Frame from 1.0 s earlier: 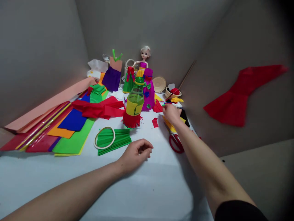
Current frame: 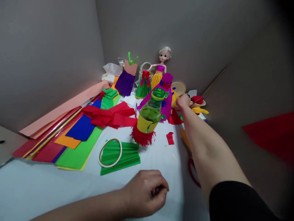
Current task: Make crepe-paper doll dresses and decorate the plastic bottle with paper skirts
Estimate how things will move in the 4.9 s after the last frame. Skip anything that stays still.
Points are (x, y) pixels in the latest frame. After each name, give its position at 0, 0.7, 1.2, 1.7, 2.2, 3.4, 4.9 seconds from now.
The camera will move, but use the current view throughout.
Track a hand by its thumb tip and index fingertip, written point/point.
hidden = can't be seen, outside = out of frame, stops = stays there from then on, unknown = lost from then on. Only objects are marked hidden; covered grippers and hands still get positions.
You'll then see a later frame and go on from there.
yellow pleated paper dress with bows: (182, 109) (209, 123) (181, 185) outside (171, 220) (181, 199) (174, 216)
white tape roll: (111, 153) (111, 153) (111, 153) (111, 153) (111, 153) (111, 153) (150, 171)
left hand: (164, 194)/(168, 197) (163, 190)/(169, 182) (146, 160)/(148, 146) (169, 180)/(168, 174) (170, 184)/(165, 177) (174, 217)/(172, 194) (150, 195)/(151, 199)

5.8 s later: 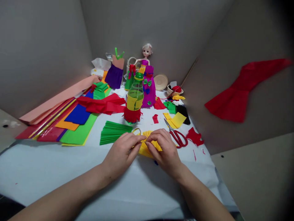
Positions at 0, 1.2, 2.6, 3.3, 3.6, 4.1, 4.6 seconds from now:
white tape roll: (136, 136) (128, 135) (129, 144) (130, 146) (128, 144) (127, 139) (127, 142)
red-handled scissors: (175, 135) (184, 134) (167, 160) (167, 160) (171, 159) (179, 138) hidden
left hand: (140, 143)/(146, 140) (132, 131)/(134, 125) (139, 147)/(144, 140) (139, 149)/(145, 143) (138, 145)/(144, 136) (136, 140)/(141, 130) (138, 143)/(143, 132)
right hand: (148, 142)/(148, 143) (184, 137)/(188, 138) (161, 170)/(166, 159) (160, 171)/(169, 163) (169, 164)/(173, 159) (179, 140)/(183, 143) (156, 135)/(155, 132)

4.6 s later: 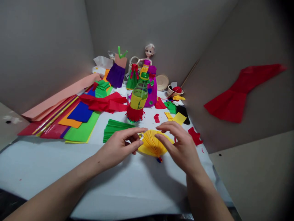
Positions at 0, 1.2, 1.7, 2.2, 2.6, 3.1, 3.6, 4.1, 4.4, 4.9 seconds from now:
yellow pleated paper dress with bows: (154, 144) (154, 144) (155, 143) (156, 145) (156, 140) (154, 136) (154, 136) (153, 135) stops
white tape roll: (133, 139) (113, 139) stops
small piece of white tape: (141, 138) hidden (161, 157) (155, 165) (154, 160) (154, 154) (152, 154) (151, 153) hidden hidden
left hand: (143, 141)/(148, 131) (148, 162)/(149, 161) (157, 164)/(156, 160) (156, 159)/(151, 161) (156, 156)/(155, 157) (155, 154)/(155, 153) (154, 154)/(155, 153) (154, 154)/(154, 154) (154, 155)/(154, 153) (153, 153)/(153, 151)
right hand: (160, 134)/(159, 130) (170, 152)/(171, 155) (164, 158)/(164, 158) (158, 164)/(158, 168) (170, 168)/(171, 174) (157, 153)/(157, 157) (156, 151)/(156, 155) (154, 150)/(155, 153) (154, 151)/(155, 153) (152, 150)/(153, 152)

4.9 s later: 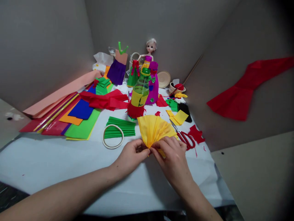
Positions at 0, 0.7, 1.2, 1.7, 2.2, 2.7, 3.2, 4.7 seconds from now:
yellow pleated paper dress with bows: (155, 131) (157, 132) (156, 131) (161, 131) (151, 139) (148, 139) (138, 151) (136, 155)
left hand: (153, 151)/(153, 149) (155, 151)/(153, 150) (152, 150)/(152, 147) (150, 144)/(150, 144) (144, 141)/(144, 130) (141, 137)/(136, 122) (142, 135)/(139, 132) (139, 138)/(138, 137)
right hand: (153, 148)/(154, 149) (155, 145)/(159, 148) (164, 144)/(167, 149) (155, 143)/(155, 144) (149, 138)/(144, 124) (149, 135)/(144, 126) (144, 137)/(143, 128) (142, 138)/(143, 129)

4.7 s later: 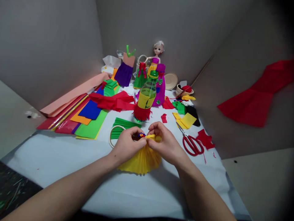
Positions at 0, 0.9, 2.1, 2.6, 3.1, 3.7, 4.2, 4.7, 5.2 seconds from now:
yellow pleated paper dress with bows: (142, 158) (142, 159) (144, 161) (143, 160) (144, 159) (146, 161) (147, 161) (147, 157) (147, 158)
left hand: (145, 140)/(144, 139) (145, 141)/(145, 133) (145, 141)/(146, 135) (145, 141)/(146, 135) (144, 142)/(146, 134) (149, 138)/(146, 135) (150, 137)/(147, 134) (147, 134)/(144, 131) (146, 134)/(143, 131)
right hand: (148, 140)/(149, 131) (150, 141)/(149, 132) (150, 142)/(149, 133) (151, 143)/(149, 132) (153, 142)/(150, 132) (151, 140)/(152, 131) (153, 140)/(152, 130) (159, 134)/(157, 126) (149, 135)/(151, 138)

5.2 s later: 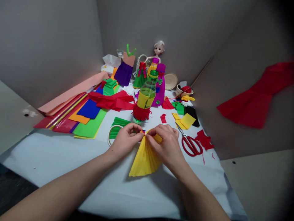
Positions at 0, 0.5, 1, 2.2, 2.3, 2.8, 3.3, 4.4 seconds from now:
yellow pleated paper dress with bows: (146, 158) (148, 156) (149, 157) (145, 160) (144, 160) (141, 161) stops
left hand: (145, 134)/(142, 131) (147, 136)/(144, 133) (147, 136)/(144, 134) (149, 136)/(145, 134) (149, 137)/(146, 135) (146, 143)/(146, 137) (146, 143)/(145, 136) (144, 141)/(144, 135)
right hand: (148, 135)/(150, 138) (149, 136)/(151, 138) (150, 136)/(151, 139) (152, 137)/(150, 136) (152, 138)/(150, 136) (150, 142)/(150, 144) (150, 143)/(150, 143) (153, 144)/(148, 141)

